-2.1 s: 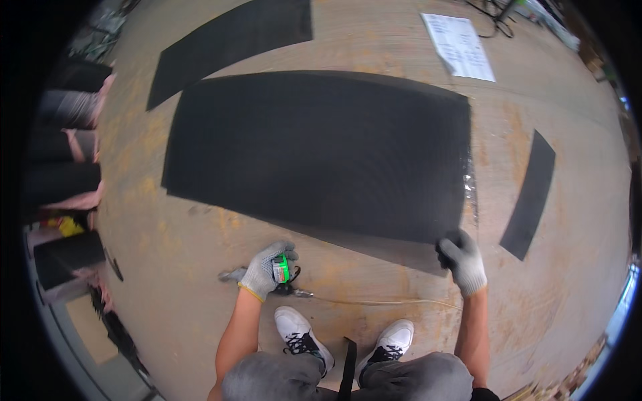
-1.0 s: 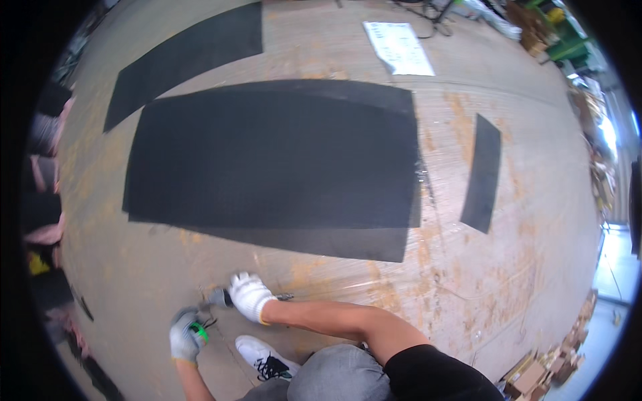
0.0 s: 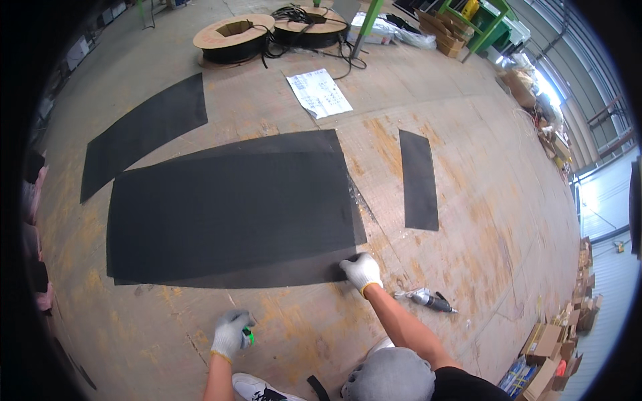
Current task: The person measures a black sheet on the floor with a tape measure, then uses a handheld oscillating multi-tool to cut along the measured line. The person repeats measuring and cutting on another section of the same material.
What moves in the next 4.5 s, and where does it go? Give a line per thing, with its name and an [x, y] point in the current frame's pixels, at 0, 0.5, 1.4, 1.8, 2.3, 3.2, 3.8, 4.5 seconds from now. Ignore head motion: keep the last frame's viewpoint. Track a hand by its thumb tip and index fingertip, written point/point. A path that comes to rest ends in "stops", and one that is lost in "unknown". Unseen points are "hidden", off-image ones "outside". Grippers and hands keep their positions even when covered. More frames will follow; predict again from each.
large black mesh sheet: [231, 219] [223, 247] [225, 329] [233, 369] [242, 383] stops
green tape measure: [248, 336] [259, 346] outside outside outside [382, 367] [366, 349] [361, 329]
left hand: [244, 315]/[247, 315] [249, 321]/[256, 325] [270, 393]/[277, 396] outside outside [373, 373]/[372, 372] outside [339, 390]/[319, 395]
right hand: [344, 263]/[356, 261] [327, 318]/[329, 320] [330, 289]/[326, 289] [329, 331]/[327, 332] [377, 383]/[366, 373] [398, 371]/[379, 362] [370, 330]/[372, 325] [360, 332]/[363, 324]

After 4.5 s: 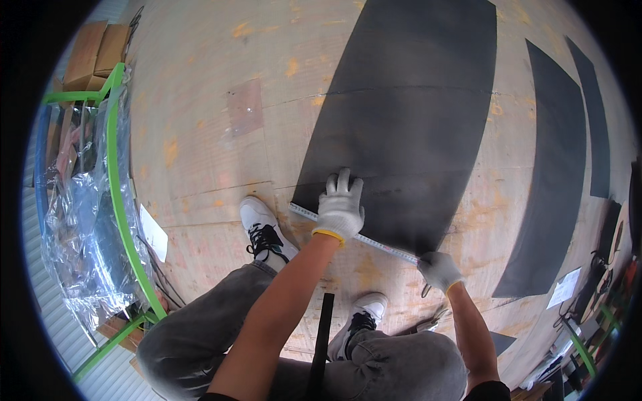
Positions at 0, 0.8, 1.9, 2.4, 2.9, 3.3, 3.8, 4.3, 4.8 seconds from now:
green tape measure: [424, 264] [442, 271] [473, 275] [460, 270] [446, 271] stops
silver and black pneumatic cutting tool: [426, 324] [426, 324] [426, 324] [426, 324] [426, 324] [418, 336] [401, 302] [402, 298] [403, 295]
left hand: [358, 209]/[356, 181] [392, 222]/[403, 207] [431, 251]/[430, 248] stops
right hand: [420, 261]/[420, 264] [433, 269]/[436, 268] [464, 270]/[472, 266] [446, 266]/[462, 260] [421, 329]/[436, 333] [395, 338]/[402, 340] [378, 325]/[381, 322] [379, 316]/[384, 313] [381, 313]/[386, 309]

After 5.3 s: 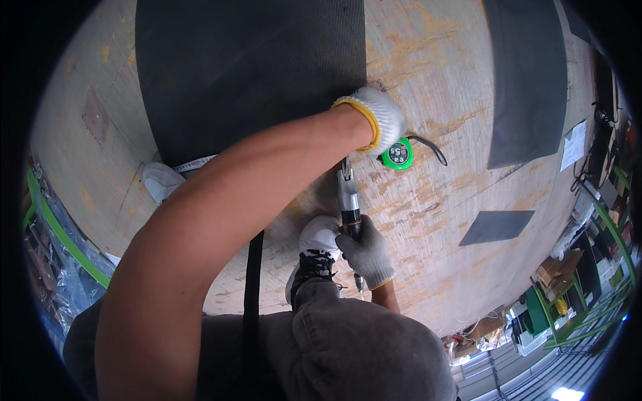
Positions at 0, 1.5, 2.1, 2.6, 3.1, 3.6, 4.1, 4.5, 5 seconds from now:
large black mesh sheet: [251, 42] [248, 39] [245, 39] [241, 34] [238, 26] outside stops
green tape measure: [397, 153] [409, 125] [409, 125] [410, 125] [408, 124] [399, 128] [371, 157] [380, 178] [411, 217]
silver and black pneumatic cutting tool: [349, 208] [348, 208] [350, 204] [349, 202] [350, 198] [378, 240] stops
left hand: [370, 139]/[374, 132] [379, 120]/[376, 114] [379, 122]/[373, 116] [379, 121]/[375, 116] [379, 120]/[373, 113] [373, 120]/[369, 115] [330, 156]/[322, 149] [317, 150]/[310, 133] [300, 143]/[313, 151]
right hand: [340, 235]/[349, 227] [338, 242]/[343, 228] [341, 238]/[346, 228] [340, 237]/[345, 226] [341, 233]/[347, 223] [377, 244]/[404, 230] [364, 170]/[372, 150] [366, 187]/[386, 167] [382, 238]/[397, 220]

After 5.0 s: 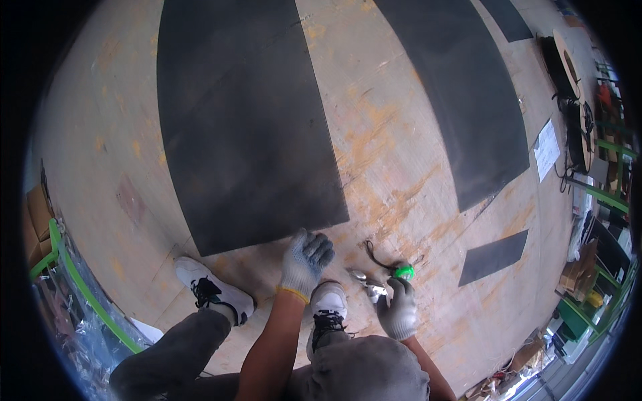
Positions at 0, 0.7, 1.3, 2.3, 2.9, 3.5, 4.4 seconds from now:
large black mesh sheet: [241, 100] [246, 119] [252, 138] [246, 151] [240, 153] [227, 146] [206, 135]
silver and black pneumatic cutting tool: [375, 291] [378, 297] [367, 300] [348, 269] [344, 257] [339, 244] [335, 227]
left hand: [301, 228]/[312, 233] [308, 221]/[318, 222] [312, 222]/[320, 224] [314, 222]/[320, 228] [315, 228]/[320, 234] [315, 232]/[321, 238] [311, 240]/[317, 244]
right hand: [382, 295]/[391, 277] [379, 313]/[392, 297] [368, 334]/[368, 321] [348, 298]/[350, 294] [349, 280]/[349, 284] [347, 280]/[344, 270] [342, 271]/[339, 255]

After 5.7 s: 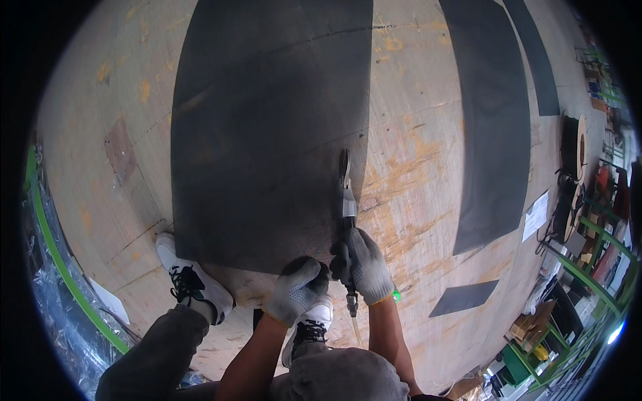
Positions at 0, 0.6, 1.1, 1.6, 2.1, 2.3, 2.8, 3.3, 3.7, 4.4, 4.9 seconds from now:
large black mesh sheet: [271, 110] [269, 111] [266, 112] [263, 112] [262, 111] [260, 111] [260, 110] [256, 108] [255, 107] [252, 108] [250, 99]
silver and black pneumatic cutting tool: [348, 212] [348, 192] [347, 172] [345, 154] [345, 135] [345, 127] [345, 111] [344, 91] [343, 79] [342, 62] [338, 68]
left hand: [313, 266]/[313, 266] [314, 273]/[317, 280] [308, 274]/[313, 282] [305, 277]/[306, 284] [301, 283]/[302, 288] [300, 286]/[303, 292] [299, 298]/[299, 298] [293, 298]/[295, 304] [291, 299]/[295, 307] [287, 299]/[290, 310] [287, 297]/[295, 302]
right hand: [343, 249]/[341, 238] [352, 208]/[340, 220] [350, 190]/[341, 203] [345, 170]/[336, 184] [348, 147]/[332, 165] [349, 139]/[333, 157] [344, 134]/[339, 134] [346, 98]/[336, 125] [340, 86]/[335, 111] [343, 65]/[334, 90] [342, 75]/[330, 96]

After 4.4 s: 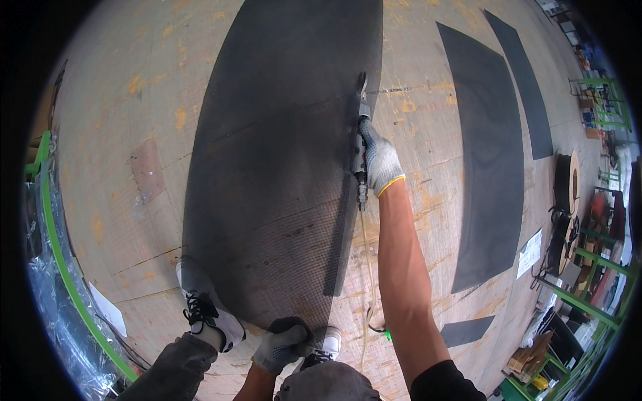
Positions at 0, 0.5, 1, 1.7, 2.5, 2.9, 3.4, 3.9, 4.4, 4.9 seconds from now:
large black mesh sheet: [281, 153] [278, 143] [278, 129] [293, 25] outside outside outside outside [314, 16] [299, 39]
silver and black pneumatic cutting tool: [363, 119] [359, 124] [356, 124] [358, 129] [341, 141] [332, 150] [340, 147] [342, 143] [349, 131] [349, 134]
left hand: [301, 329]/[304, 339] [300, 328]/[307, 332] [271, 306]/[268, 277] [102, 163]/[101, 146] unknown
right hand: [364, 122]/[354, 144] [363, 131]/[349, 149] [359, 134]/[344, 150] [347, 153]/[349, 153] [327, 170]/[337, 166] [317, 184]/[333, 180] [324, 176]/[334, 171] [327, 173]/[333, 169] [333, 155]/[338, 154] [341, 149]/[337, 160]

